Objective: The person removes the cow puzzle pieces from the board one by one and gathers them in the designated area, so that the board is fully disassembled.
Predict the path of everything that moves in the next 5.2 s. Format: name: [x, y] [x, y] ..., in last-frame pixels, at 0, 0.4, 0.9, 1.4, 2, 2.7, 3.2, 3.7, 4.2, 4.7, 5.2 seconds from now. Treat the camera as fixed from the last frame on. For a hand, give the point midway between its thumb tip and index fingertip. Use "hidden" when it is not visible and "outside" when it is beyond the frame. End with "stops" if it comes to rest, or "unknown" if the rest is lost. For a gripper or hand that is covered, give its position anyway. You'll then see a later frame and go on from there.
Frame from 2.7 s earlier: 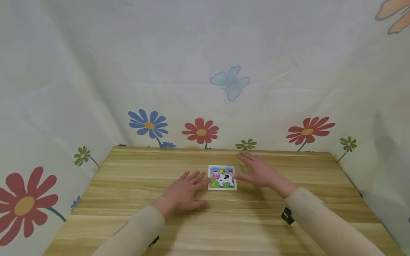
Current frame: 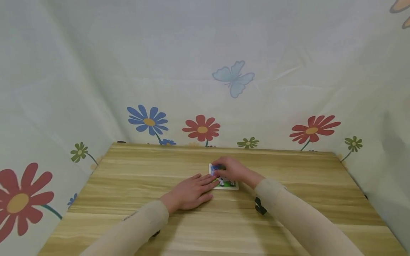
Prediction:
blue and pink cow-head puzzle piece: [215, 169] [215, 169] [215, 168] [215, 168] [215, 169] [215, 169] [216, 168] [216, 168] [216, 167] [220, 165] [223, 178]
right hand: [209, 168] [209, 167] [209, 166] [209, 166] [210, 166] [211, 166] [211, 165] [212, 165] [212, 164] [216, 161] [223, 176]

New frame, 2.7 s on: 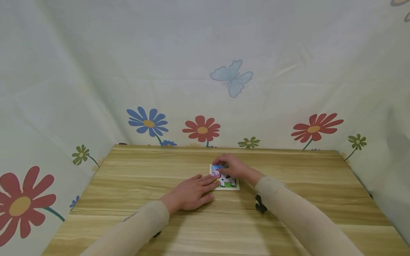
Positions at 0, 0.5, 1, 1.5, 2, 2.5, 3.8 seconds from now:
blue and pink cow-head puzzle piece: [216, 169] [216, 169] [216, 168] [216, 168] [220, 166] [224, 179] [230, 212]
right hand: [211, 166] [212, 166] [212, 166] [212, 164] [216, 162] [223, 177] [226, 205]

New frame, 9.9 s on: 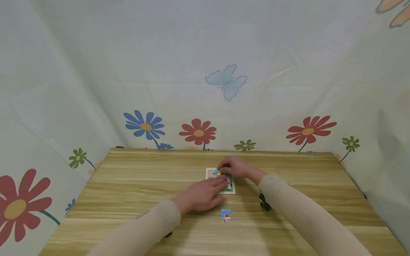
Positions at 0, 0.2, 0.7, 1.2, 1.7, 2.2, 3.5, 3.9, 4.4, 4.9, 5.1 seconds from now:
blue puzzle piece with yellow and red spots: [218, 173] [218, 172] [218, 173] [218, 172] [218, 172] [221, 167] [242, 206] [240, 211] stops
right hand: [216, 168] [216, 168] [215, 168] [214, 169] [215, 169] [218, 163] [237, 200] [236, 205] stops

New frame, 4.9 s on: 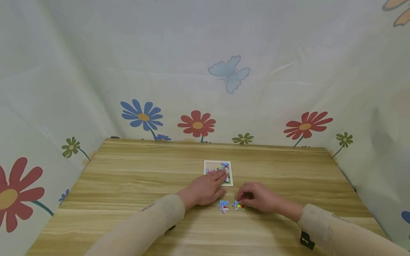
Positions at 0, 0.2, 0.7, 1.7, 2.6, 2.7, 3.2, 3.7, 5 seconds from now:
right hand: [234, 200] [234, 200] [234, 188] [221, 164] [221, 164] [221, 164] [221, 164] [221, 163] [221, 160]

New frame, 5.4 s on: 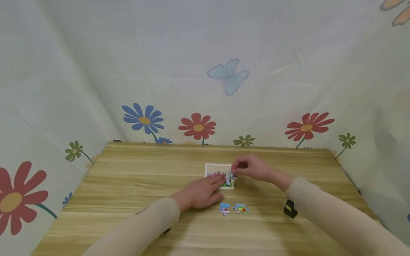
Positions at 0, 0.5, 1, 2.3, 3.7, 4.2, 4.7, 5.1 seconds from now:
blue and white cow-rump puzzle piece: [233, 175] [248, 192] [256, 204] [258, 209] stops
right hand: [228, 171] [242, 188] [250, 197] [251, 203] [236, 178] [229, 171] [219, 169] [211, 168]

